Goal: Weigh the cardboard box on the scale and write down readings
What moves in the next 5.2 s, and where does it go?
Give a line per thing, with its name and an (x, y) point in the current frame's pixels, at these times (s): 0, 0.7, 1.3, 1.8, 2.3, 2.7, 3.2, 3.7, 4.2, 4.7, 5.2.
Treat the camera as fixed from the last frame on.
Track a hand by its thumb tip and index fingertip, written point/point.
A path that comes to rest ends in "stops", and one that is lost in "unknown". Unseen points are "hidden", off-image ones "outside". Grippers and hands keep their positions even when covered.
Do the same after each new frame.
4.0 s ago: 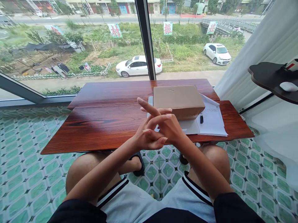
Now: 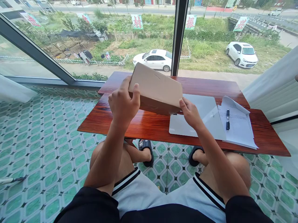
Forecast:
brown cardboard box: (156, 89) (154, 92) (151, 96) (150, 99) (150, 98) stops
left hand: (136, 84)/(133, 75) (134, 88)/(131, 82) (126, 89)/(129, 89) (125, 91)/(127, 93) (125, 91)/(126, 93) (119, 89)/(120, 87) (160, 104)/(167, 103) (219, 141)/(222, 143) (236, 157)/(239, 156) (232, 157)/(236, 156) (231, 160)/(237, 154)
right hand: (179, 99)/(174, 101) (175, 104)/(173, 96) (173, 107)/(171, 95) (170, 108)/(170, 95) (169, 108)/(170, 95) (176, 103)/(174, 96) (197, 106)/(194, 106) (223, 106)/(220, 107) (238, 109)/(233, 107) (223, 113)/(225, 112) (231, 112)/(226, 109)

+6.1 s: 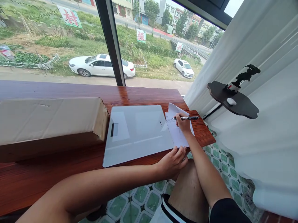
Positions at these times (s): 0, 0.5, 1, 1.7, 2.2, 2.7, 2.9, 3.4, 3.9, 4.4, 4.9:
black pen: (186, 118) (184, 119) (183, 118) (183, 119) (183, 118) (183, 118) (185, 119) (174, 117) (176, 114) (168, 115) (179, 118)
left hand: (182, 164)/(186, 155) (182, 163)/(186, 155) (182, 164)/(185, 155) (182, 163)/(185, 156) (182, 163)/(184, 155) (182, 163)/(184, 156) (182, 163)/(186, 156) (182, 164)/(185, 157) (180, 164)/(184, 157) (179, 166)/(183, 160) (172, 184)/(173, 182)
right hand: (176, 114)/(175, 119) (173, 116)/(175, 122) (171, 115)/(175, 122) (172, 115)/(175, 122) (173, 116)/(175, 123) (174, 117)/(176, 123) (176, 115)/(178, 121) (179, 116)/(178, 113) (183, 119)/(183, 115) (177, 112)/(175, 114) (167, 111)/(165, 119)

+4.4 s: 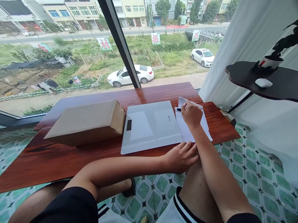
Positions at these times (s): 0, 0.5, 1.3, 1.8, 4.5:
brown cardboard box: (87, 123) (87, 123) (87, 123) (87, 123) (74, 116)
black pen: (180, 110) (191, 112) stops
left hand: (190, 160)/(195, 155) (180, 177)/(183, 175) (125, 143)/(132, 141) (108, 136)/(116, 131) (40, 120)/(42, 113)
right hand: (186, 104)/(185, 108) (174, 105)/(175, 113) (167, 111)/(169, 118) (155, 113)/(160, 120) (108, 118)/(112, 110)

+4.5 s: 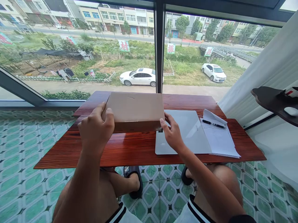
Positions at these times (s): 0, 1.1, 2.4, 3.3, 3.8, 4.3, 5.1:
brown cardboard box: (135, 111) (177, 110) (188, 118) (189, 119) (192, 117) stops
left hand: (109, 110)/(104, 104) (150, 117)/(149, 106) (167, 120)/(165, 112) (168, 123)/(168, 113) (170, 156)/(172, 123) (159, 152)/(161, 140) (153, 168)/(160, 171)
right hand: (161, 119)/(159, 112) (210, 108)/(212, 121) (216, 112)/(211, 120) (217, 111)/(214, 116) (176, 137)/(168, 116) unknown

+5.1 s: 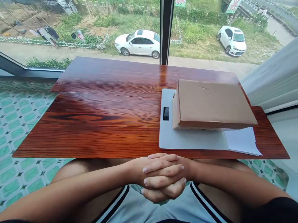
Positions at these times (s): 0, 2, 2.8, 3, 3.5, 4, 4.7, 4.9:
left hand: (156, 158)/(163, 161) (148, 161)/(153, 160) (151, 157)/(155, 164) (150, 156)/(155, 163) (150, 159)/(150, 163) (149, 156)/(150, 162) (148, 157)/(151, 166) (148, 160)/(148, 170)
right hand: (174, 153)/(189, 163) (177, 152)/(173, 158) (178, 154)/(179, 157) (178, 153)/(181, 158) (176, 153)/(176, 156) (175, 155)/(177, 161) stops

